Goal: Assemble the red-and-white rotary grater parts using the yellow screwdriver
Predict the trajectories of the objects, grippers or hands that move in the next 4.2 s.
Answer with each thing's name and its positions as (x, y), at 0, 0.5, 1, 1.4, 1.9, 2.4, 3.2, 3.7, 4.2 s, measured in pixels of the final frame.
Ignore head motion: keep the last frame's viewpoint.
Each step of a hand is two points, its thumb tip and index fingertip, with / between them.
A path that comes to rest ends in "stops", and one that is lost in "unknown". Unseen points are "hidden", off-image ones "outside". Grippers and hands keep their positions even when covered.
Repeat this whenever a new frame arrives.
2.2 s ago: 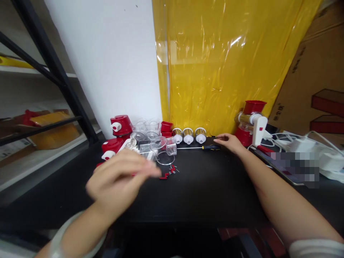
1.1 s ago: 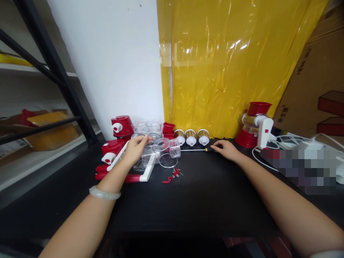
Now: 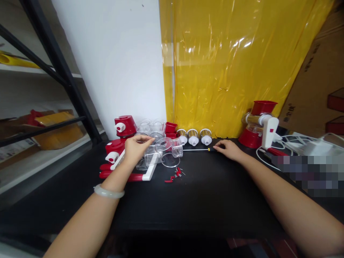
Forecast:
black and yellow screwdriver: (207, 150) (207, 150) (207, 150) (208, 147) (214, 139) (215, 138) (211, 143) (208, 147) (207, 150)
left hand: (155, 139)/(151, 139) (154, 139)/(152, 137) (152, 137)/(152, 135) (145, 133)/(150, 137) (143, 132)/(144, 140) (154, 137)/(157, 136) (166, 154)/(163, 136) (164, 151)/(162, 132) (158, 139)/(158, 134)
right hand: (214, 147)/(216, 148) (214, 147)/(215, 148) (215, 153)/(216, 150) (216, 150)/(217, 147) (223, 139)/(224, 139) (224, 136)/(225, 138) (219, 140)/(221, 141) (215, 145)/(217, 144) (214, 152)/(214, 149)

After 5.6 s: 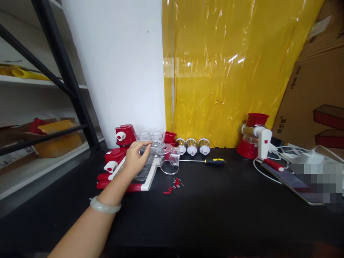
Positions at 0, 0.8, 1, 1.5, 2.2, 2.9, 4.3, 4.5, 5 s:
black and yellow screwdriver: (203, 161) (203, 161) (203, 161) (203, 161) (203, 161) (211, 152) (209, 149) stops
left hand: (150, 146)/(152, 143) (150, 146)/(149, 149) (151, 146)/(151, 150) (152, 148)/(152, 149) (152, 149)/(154, 148) (151, 148)/(150, 151) (158, 152)/(155, 147) (162, 157)/(157, 147) (164, 164)/(158, 146)

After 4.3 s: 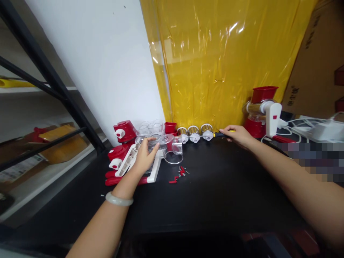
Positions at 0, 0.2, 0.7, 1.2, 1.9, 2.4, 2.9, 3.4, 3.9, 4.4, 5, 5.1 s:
left hand: (158, 144)/(156, 140) (163, 149)/(157, 139) (167, 156)/(159, 138) (166, 157)/(161, 141) unknown
right hand: (219, 131)/(223, 135) (219, 131)/(222, 130) (220, 133)/(221, 130) (221, 127)/(223, 126) (222, 124)/(223, 127) (222, 125)/(225, 124) (226, 127)/(226, 124) (226, 125)/(225, 125) (228, 122)/(224, 127) stops

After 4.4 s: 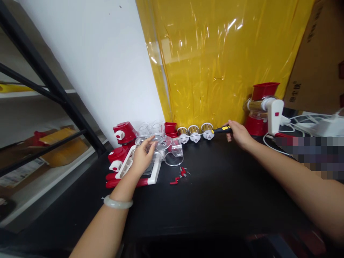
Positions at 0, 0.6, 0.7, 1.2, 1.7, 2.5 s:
black and yellow screwdriver: (210, 132) (211, 132) (211, 131) (210, 131) (210, 132) (209, 139)
left hand: (155, 143)/(154, 136) (153, 142)/(151, 148) (153, 142)/(151, 148) (155, 143)/(152, 141) (155, 143)/(153, 141) (147, 139)/(148, 141)
right hand: (227, 121)/(225, 126) (228, 119)/(224, 126) (229, 119)/(224, 126) (226, 121)/(224, 126) (225, 124)/(224, 127) (222, 128)/(224, 133)

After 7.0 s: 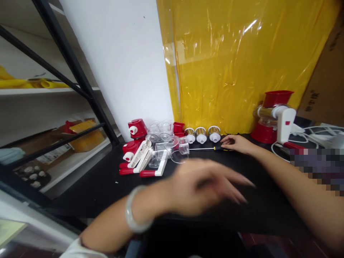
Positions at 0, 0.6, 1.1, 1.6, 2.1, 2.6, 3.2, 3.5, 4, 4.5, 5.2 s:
black and yellow screwdriver: (212, 148) (213, 148) (212, 148) (212, 148) (214, 144) (224, 132) (219, 134) stops
right hand: (221, 147)/(221, 143) (221, 151)/(222, 147) (223, 152)/(223, 147) (224, 151)/(224, 147) (224, 143)/(225, 140) (237, 127)/(240, 129) (230, 128)/(235, 132) (229, 128)/(233, 132) (229, 126)/(233, 132) (234, 126)/(233, 131) (233, 124)/(233, 131)

